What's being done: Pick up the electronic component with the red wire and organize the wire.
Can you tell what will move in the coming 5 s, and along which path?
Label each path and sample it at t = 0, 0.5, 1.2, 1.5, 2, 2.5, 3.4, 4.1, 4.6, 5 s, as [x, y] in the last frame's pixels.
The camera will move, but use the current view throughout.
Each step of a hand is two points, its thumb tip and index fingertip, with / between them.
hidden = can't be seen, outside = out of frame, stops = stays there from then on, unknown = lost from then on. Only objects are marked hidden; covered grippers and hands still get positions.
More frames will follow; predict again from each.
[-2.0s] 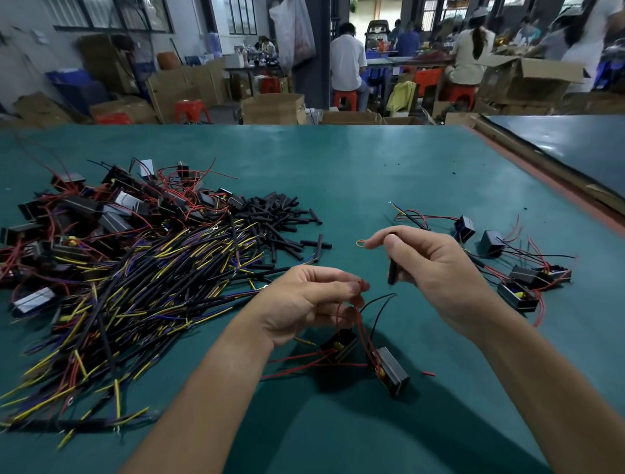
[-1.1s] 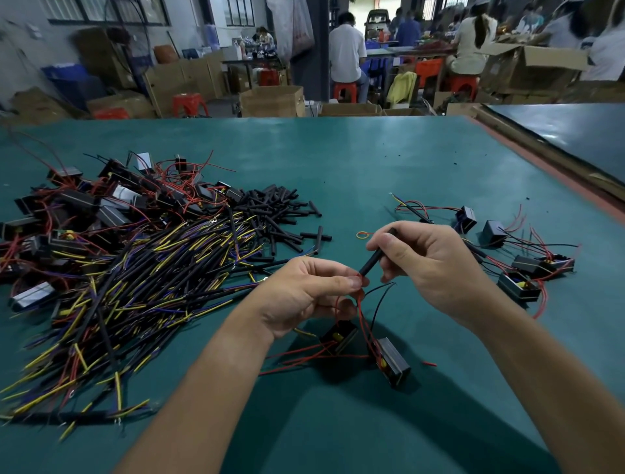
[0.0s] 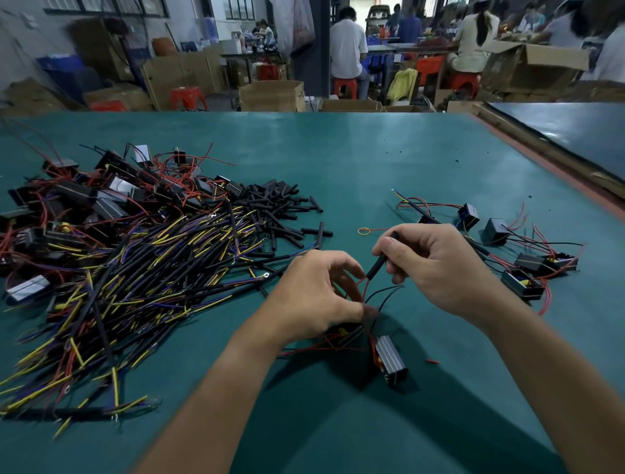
black electronic component pair with red wires: [378, 352] [379, 342] [381, 346] [383, 342] [377, 342] [373, 343] [375, 333] [365, 325] [362, 331] [365, 341]
short black sleeve tube: [379, 262] [378, 262] [379, 260] [377, 262] [373, 269] [373, 270] [371, 270] [364, 274] [356, 273] [368, 277]
left hand: [379, 315]/[366, 285] [377, 292]/[355, 264] [372, 293]/[355, 310] [380, 299]/[361, 306] [368, 298]/[358, 267] [378, 313]/[365, 271] [379, 297]/[360, 299] [373, 284]/[369, 293] [367, 285]/[363, 287] [384, 298]/[368, 288]
right hand: [379, 239]/[375, 258] [373, 245]/[371, 263] [377, 244]/[376, 259] [373, 247]/[377, 266] [365, 258]/[370, 276] [366, 259]/[372, 276] [377, 246]/[378, 258] [386, 236]/[386, 239] [374, 294]/[387, 304] [390, 343]/[388, 345]

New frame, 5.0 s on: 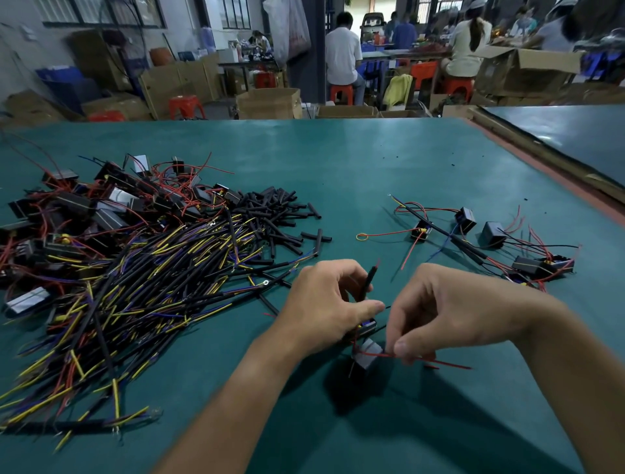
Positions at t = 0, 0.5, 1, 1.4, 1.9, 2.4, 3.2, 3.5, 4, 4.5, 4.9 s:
black electronic component pair with red wires: [365, 347] [366, 368] [343, 351] [343, 337] [336, 331] [336, 325] [338, 329] [339, 330] [339, 330] [336, 326] [331, 327]
short black sleeve tube: [367, 283] [383, 305] [357, 279] [330, 267] hidden hidden hidden [320, 266] [319, 265] [313, 264] hidden
short black sleeve tube: [318, 241] [318, 241] [318, 241] [341, 238] [380, 232] [375, 231] [388, 249] [395, 253] [404, 243] [399, 247] [399, 246]
left hand: [383, 304]/[367, 294] [407, 331]/[390, 322] [362, 299]/[356, 298] [335, 279]/[351, 264] [342, 254]/[348, 255] [345, 251]/[349, 258] [355, 262]/[352, 264] [362, 275]/[359, 276] [357, 268]/[360, 271] [352, 266]/[352, 269] [355, 262]/[356, 268]
right hand: [391, 349]/[389, 351] [389, 321]/[395, 328] [340, 235]/[319, 234] [320, 239]/[323, 236] [375, 241]/[375, 235] [371, 231]/[373, 240] [357, 261]/[366, 267] [361, 273]/[375, 279] [368, 259]/[376, 266] [364, 260]/[374, 270] [362, 258]/[369, 269]

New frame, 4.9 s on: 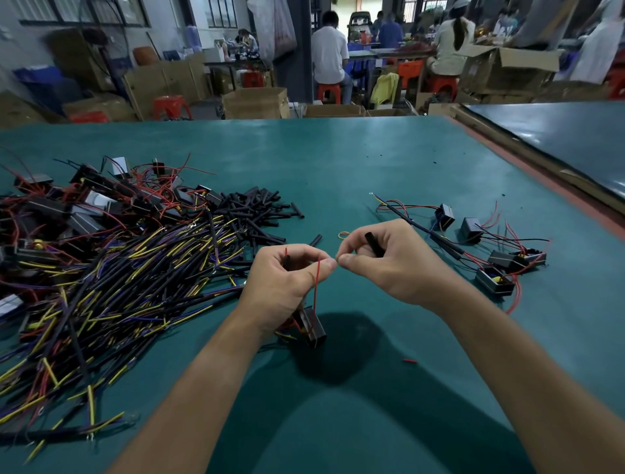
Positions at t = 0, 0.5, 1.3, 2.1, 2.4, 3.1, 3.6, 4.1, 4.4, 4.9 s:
black electronic component pair with red wires: [309, 326] [306, 326] [308, 329] [311, 329] [311, 330] [318, 326] [320, 325] [326, 321] [337, 316] [336, 309]
short black sleeve tube: hidden hidden hidden hidden [315, 262] [309, 261] [320, 263] [311, 262] [322, 261] [331, 258]
short black sleeve tube: [374, 244] [371, 241] [356, 240] [349, 247] [343, 253] [338, 259] [336, 270] [334, 267] [337, 269] [342, 266]
left hand: [332, 261]/[332, 267] [319, 256]/[331, 261] [322, 261]/[331, 262] [329, 282]/[328, 256] [322, 286]/[325, 259] [327, 290]/[319, 273] [342, 289]/[331, 282] [336, 282]/[330, 284] [333, 283]/[325, 264] [219, 237]/[201, 237]
right hand: [339, 257]/[345, 268] [369, 201]/[358, 240] [349, 223]/[345, 240] [340, 235]/[343, 250] [331, 244]/[337, 261] [344, 253]/[337, 260] [331, 272]/[328, 281] [346, 241]/[349, 253] [352, 236]/[353, 247] [357, 233]/[361, 247]

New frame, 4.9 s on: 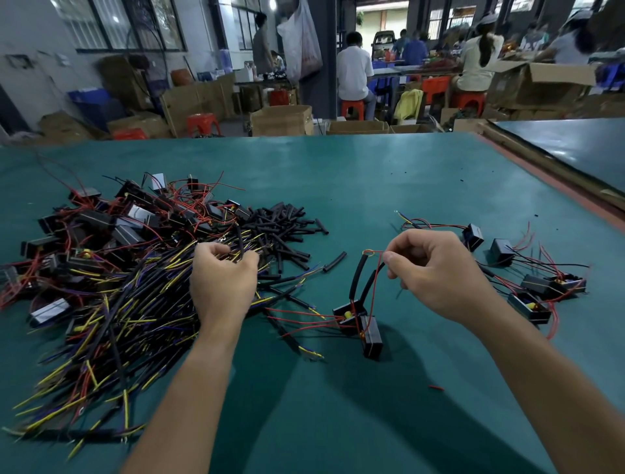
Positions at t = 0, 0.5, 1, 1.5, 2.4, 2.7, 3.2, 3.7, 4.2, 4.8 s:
black electronic component pair with red wires: [362, 328] [365, 329] [366, 329] [366, 330] [366, 330] [366, 330] [367, 334] [367, 335] [371, 351] [370, 343]
short black sleeve tube: [357, 277] [361, 276] [365, 272] [365, 275] [365, 275] [365, 275] [366, 271] [351, 283] [350, 294] [353, 294]
short black sleeve tube: [369, 284] [381, 287] [375, 293] [373, 296] [373, 296] [373, 296] [380, 291] [376, 287] [384, 294] [380, 297]
black cable with yellow and purple wires: hidden [265, 239] [392, 220] [396, 219] [404, 230] [409, 231] [451, 209] [428, 209] [442, 214] [446, 210]
left hand: [248, 251]/[232, 251] [266, 243]/[271, 252] [358, 288]/[362, 285] [354, 282]/[365, 290] [349, 283]/[350, 295] [348, 280]/[348, 292] [362, 286]/[356, 262] [354, 305]/[363, 290] [398, 335]/[367, 315] [393, 354]/[368, 308]
right hand: [384, 253]/[388, 266] [393, 235]/[399, 250] [370, 248]/[377, 260] [375, 249]/[379, 260] [372, 280]/[375, 289] [369, 270]/[366, 276] [401, 230]/[396, 244] [394, 236]/[390, 245] [396, 240]/[392, 249] [399, 235]/[395, 244]

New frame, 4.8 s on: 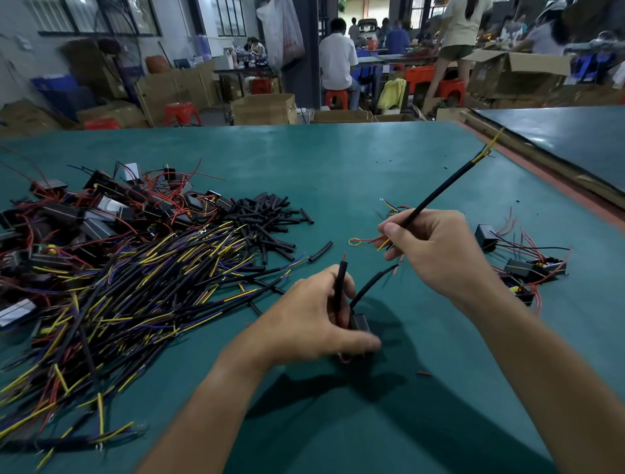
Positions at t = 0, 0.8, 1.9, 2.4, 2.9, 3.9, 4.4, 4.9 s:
black electronic component pair with red wires: [357, 334] [331, 362] [320, 367] stops
short black sleeve tube: [339, 284] [367, 290] [324, 317] [320, 314] [323, 314] [324, 325] [322, 317] [322, 316]
short black sleeve tube: [367, 287] [384, 337] [358, 327] stops
black cable with yellow and purple wires: [433, 196] [408, 201] [412, 203] [409, 205] [385, 214] [360, 227] [397, 210] [409, 218]
left hand: [381, 344]/[355, 299] [357, 302]/[359, 298] [342, 282]/[339, 290] [334, 272]/[338, 284] [340, 279]/[349, 286] [355, 296]/[353, 306] [346, 284]/[353, 289] [342, 280]/[348, 279]
right hand: [385, 223]/[381, 232] [371, 245]/[369, 252] [369, 249]/[369, 253] [368, 251]/[369, 256] [356, 265]/[360, 273] [352, 288]/[358, 295] [359, 256]/[362, 260] [358, 265]/[361, 264]

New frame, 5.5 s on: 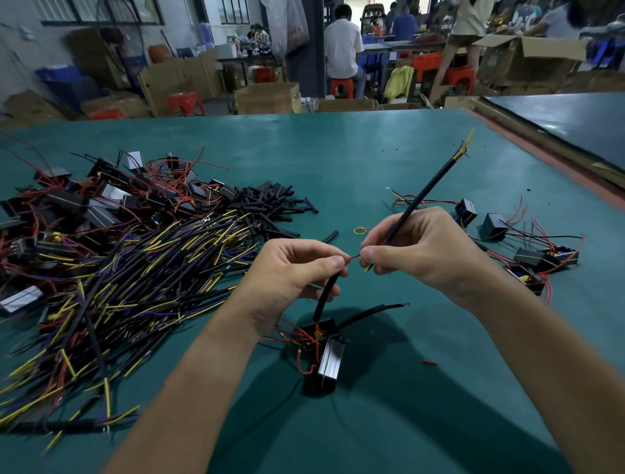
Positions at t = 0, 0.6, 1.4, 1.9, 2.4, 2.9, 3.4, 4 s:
short black sleeve tube: [323, 298] [325, 299] [323, 305] [322, 312] [320, 312] [321, 313] [320, 306] [320, 299]
black cable with yellow and purple wires: [416, 202] [411, 200] [443, 257] [441, 261] [444, 257] [436, 269] [433, 271] [412, 237]
left hand: [342, 262]/[352, 263] [345, 270]/[335, 261] [347, 271]/[340, 268] [354, 265]/[345, 265] [347, 266]/[343, 262] [347, 266]/[346, 266] stops
right hand: [361, 254]/[366, 253] [356, 251]/[370, 260] [361, 260]/[370, 264] [358, 260]/[367, 263] [359, 255]/[367, 260] [357, 260]/[366, 264] [360, 262]/[370, 266] [357, 255]/[387, 293]

